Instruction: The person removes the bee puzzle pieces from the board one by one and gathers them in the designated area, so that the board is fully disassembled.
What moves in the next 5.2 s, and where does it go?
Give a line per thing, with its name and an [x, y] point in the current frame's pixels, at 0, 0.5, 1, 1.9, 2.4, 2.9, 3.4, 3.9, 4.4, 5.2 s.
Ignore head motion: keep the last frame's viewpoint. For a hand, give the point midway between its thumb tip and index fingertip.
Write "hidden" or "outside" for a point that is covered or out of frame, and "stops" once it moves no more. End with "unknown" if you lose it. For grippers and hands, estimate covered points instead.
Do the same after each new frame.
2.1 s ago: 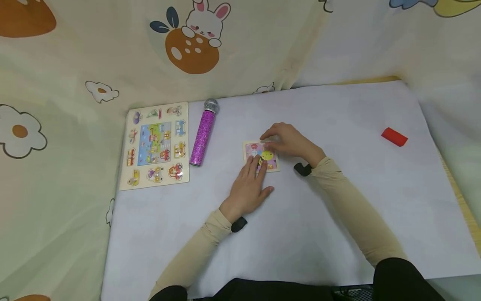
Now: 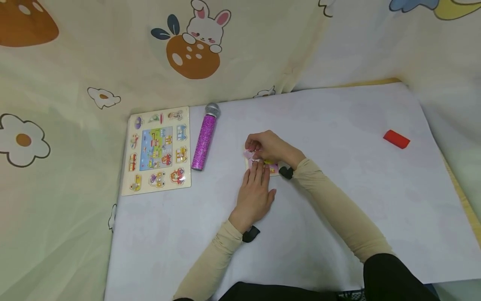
pink top-left corner puzzle piece: [250, 154] [258, 146] [295, 129] stops
pink and red top-edge puzzle piece: [260, 150] [260, 150] [260, 150] [260, 150] [260, 150] [260, 150] [260, 150] [260, 150] [260, 151] [272, 137]
right hand: [252, 153] [263, 144] [301, 126] [304, 127] [304, 124] [269, 145] [265, 150] [265, 150] [263, 152] [274, 136]

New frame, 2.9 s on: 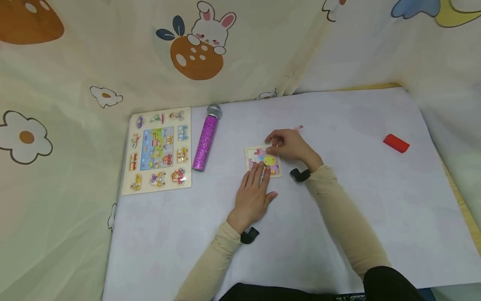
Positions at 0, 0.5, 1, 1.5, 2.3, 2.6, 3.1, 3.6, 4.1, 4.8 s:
pink and red top-edge puzzle piece: [261, 151] [261, 151] [261, 152] [262, 152] [273, 139] [298, 126] [317, 124] [316, 127] stops
right hand: [270, 146] [266, 152] [266, 151] [264, 153] [276, 138] [300, 125] [322, 122] [321, 126] [320, 125] [283, 147]

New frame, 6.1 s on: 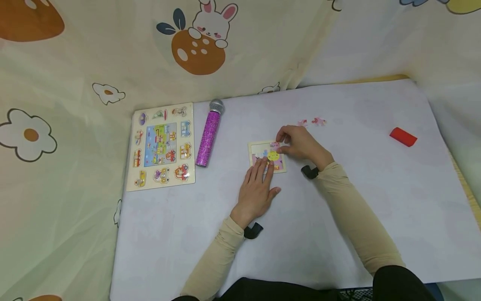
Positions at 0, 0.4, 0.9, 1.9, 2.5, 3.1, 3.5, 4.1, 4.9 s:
pink top-right corner puzzle piece: [274, 146] [275, 147] [274, 148] [324, 121] [336, 120] stops
right hand: [280, 147] [278, 147] [279, 145] [330, 119] [343, 117] [342, 118] [343, 118] [313, 120] [260, 156]

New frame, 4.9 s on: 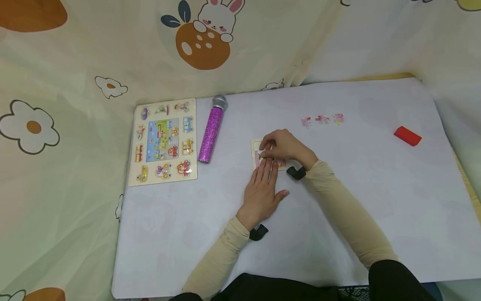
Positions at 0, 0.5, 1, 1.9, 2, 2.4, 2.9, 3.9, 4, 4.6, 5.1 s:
pink puzzle piece with bee tail: [259, 154] [259, 155] [259, 155] [285, 130] [292, 129] [311, 130] [313, 138] hidden hidden [312, 137] [312, 137]
right hand: [263, 153] [263, 154] [265, 152] [290, 129] [296, 127] [316, 128] [318, 138] [306, 137] [300, 139] [274, 150] [273, 152]

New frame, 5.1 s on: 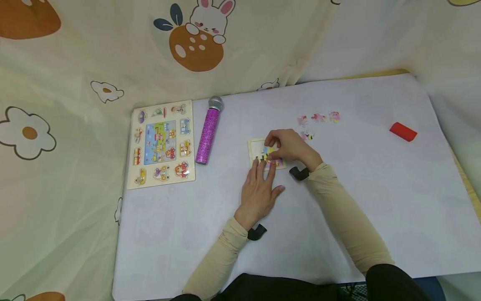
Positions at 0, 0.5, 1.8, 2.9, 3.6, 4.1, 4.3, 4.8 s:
puzzle piece with blue wing and bee stripes: [266, 151] [266, 152] [267, 151] [263, 153] [316, 128] [323, 131] stops
right hand: [270, 152] [270, 152] [269, 152] [270, 150] [323, 126] [331, 130] stops

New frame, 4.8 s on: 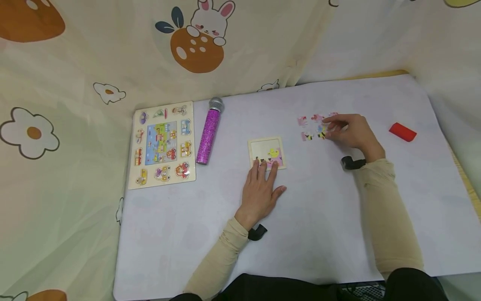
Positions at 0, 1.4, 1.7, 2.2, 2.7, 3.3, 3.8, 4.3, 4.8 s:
puzzle piece with yellow bee face: [274, 153] [275, 153] [275, 153] [285, 144] [308, 134] [339, 128] [337, 132] stops
right hand: [328, 128] [281, 153] [280, 152] [291, 141] [315, 133] [345, 126] [344, 131] [343, 131] [313, 137]

